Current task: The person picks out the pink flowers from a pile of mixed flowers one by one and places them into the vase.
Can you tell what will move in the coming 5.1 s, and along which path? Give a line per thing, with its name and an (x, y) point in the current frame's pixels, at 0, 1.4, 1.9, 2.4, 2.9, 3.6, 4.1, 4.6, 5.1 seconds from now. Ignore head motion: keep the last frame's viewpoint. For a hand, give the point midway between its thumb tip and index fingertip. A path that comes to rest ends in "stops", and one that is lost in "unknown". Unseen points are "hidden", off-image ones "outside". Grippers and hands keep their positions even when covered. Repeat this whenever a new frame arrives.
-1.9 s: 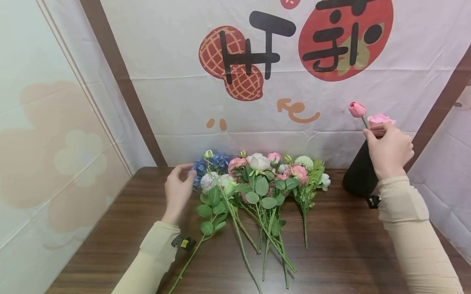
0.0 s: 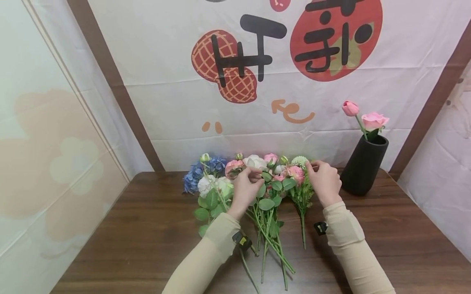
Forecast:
pink peony stem with two blooms and a bud: (287, 185) (287, 187) (284, 184) (277, 174) (272, 170) (264, 164) (255, 160) (249, 157) (245, 151)
left hand: (253, 175) (268, 188) (263, 185) (257, 177) (255, 170) (249, 161) (241, 156) (234, 150) (229, 141)

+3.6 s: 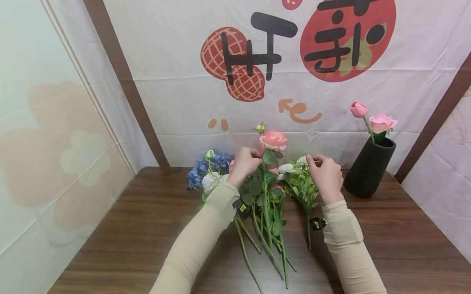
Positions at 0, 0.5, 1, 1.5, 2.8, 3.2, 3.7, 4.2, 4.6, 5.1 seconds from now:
pink peony stem with two blooms and a bud: (269, 163) (261, 159) (255, 155) (251, 149) (253, 150) (254, 151) stops
left hand: (254, 159) (247, 154) (240, 148) (235, 139) (234, 139) (235, 142) (241, 142) (244, 145) (244, 146) (241, 150)
right hand: (298, 156) (297, 156) (297, 157) (297, 156) (292, 156) (290, 153) (276, 153) (265, 156) (258, 158) (256, 159)

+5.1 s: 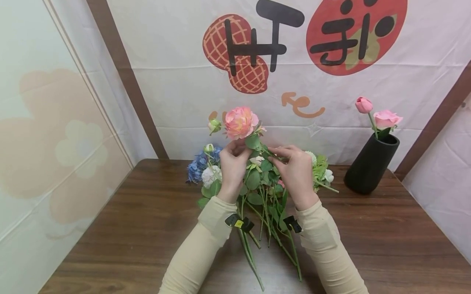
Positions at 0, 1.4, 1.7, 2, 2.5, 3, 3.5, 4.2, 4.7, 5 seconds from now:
pink peony stem with two blooms and a bud: (260, 145) (272, 138) (280, 134) (292, 129) (308, 119) (323, 108) (352, 96) (383, 78) (397, 71) (402, 73)
left hand: (243, 143) (217, 150) (208, 154) (198, 156) (188, 158) (183, 165) (178, 165) (176, 172) (173, 175) (169, 176)
right hand: (259, 153) (270, 147) (280, 142) (290, 136) (307, 124) (322, 115) (348, 102) (377, 86) (392, 81) (395, 82)

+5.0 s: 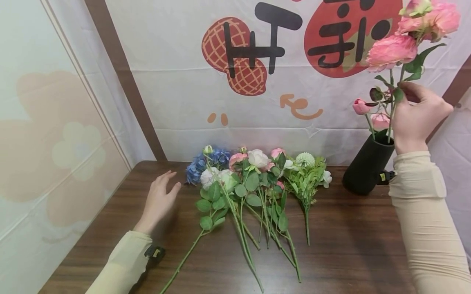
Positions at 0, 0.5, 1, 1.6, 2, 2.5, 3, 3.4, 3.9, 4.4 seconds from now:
pink peony stem with two blooms and a bud: (398, 75) (407, 84) (412, 94) (414, 107) (409, 111) (410, 115) (409, 118) (406, 123) stops
left hand: (168, 178) (162, 179) (159, 179) (158, 179) (156, 180) (150, 181) stops
right hand: (391, 84) (396, 93) (400, 104) (399, 119) (395, 122) (397, 119) (399, 124) (395, 131) stops

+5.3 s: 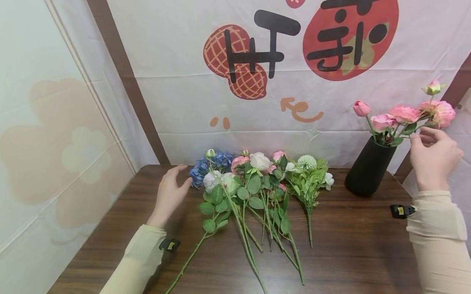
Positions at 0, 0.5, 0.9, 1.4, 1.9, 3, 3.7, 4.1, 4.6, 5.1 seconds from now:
left hand: (180, 172) (201, 165) (215, 163) (226, 167) (232, 173) (235, 187) (244, 177) (238, 184) (231, 178) (237, 176)
right hand: (410, 129) (361, 137) (328, 148) (311, 157) (304, 157) (289, 154) stops

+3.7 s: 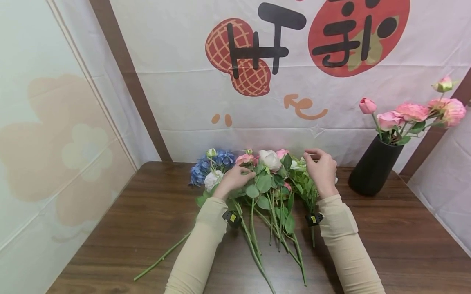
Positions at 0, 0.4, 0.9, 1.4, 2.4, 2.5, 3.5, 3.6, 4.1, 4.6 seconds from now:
small pink rose stem: (279, 179) (279, 179) (279, 179) (279, 179) (279, 179) (279, 179) (276, 182) (276, 182) (273, 178) (267, 173)
left hand: (246, 175) (240, 182) (233, 175) (239, 173) (256, 162) (266, 165) (266, 164) (266, 165) (267, 164) (259, 158)

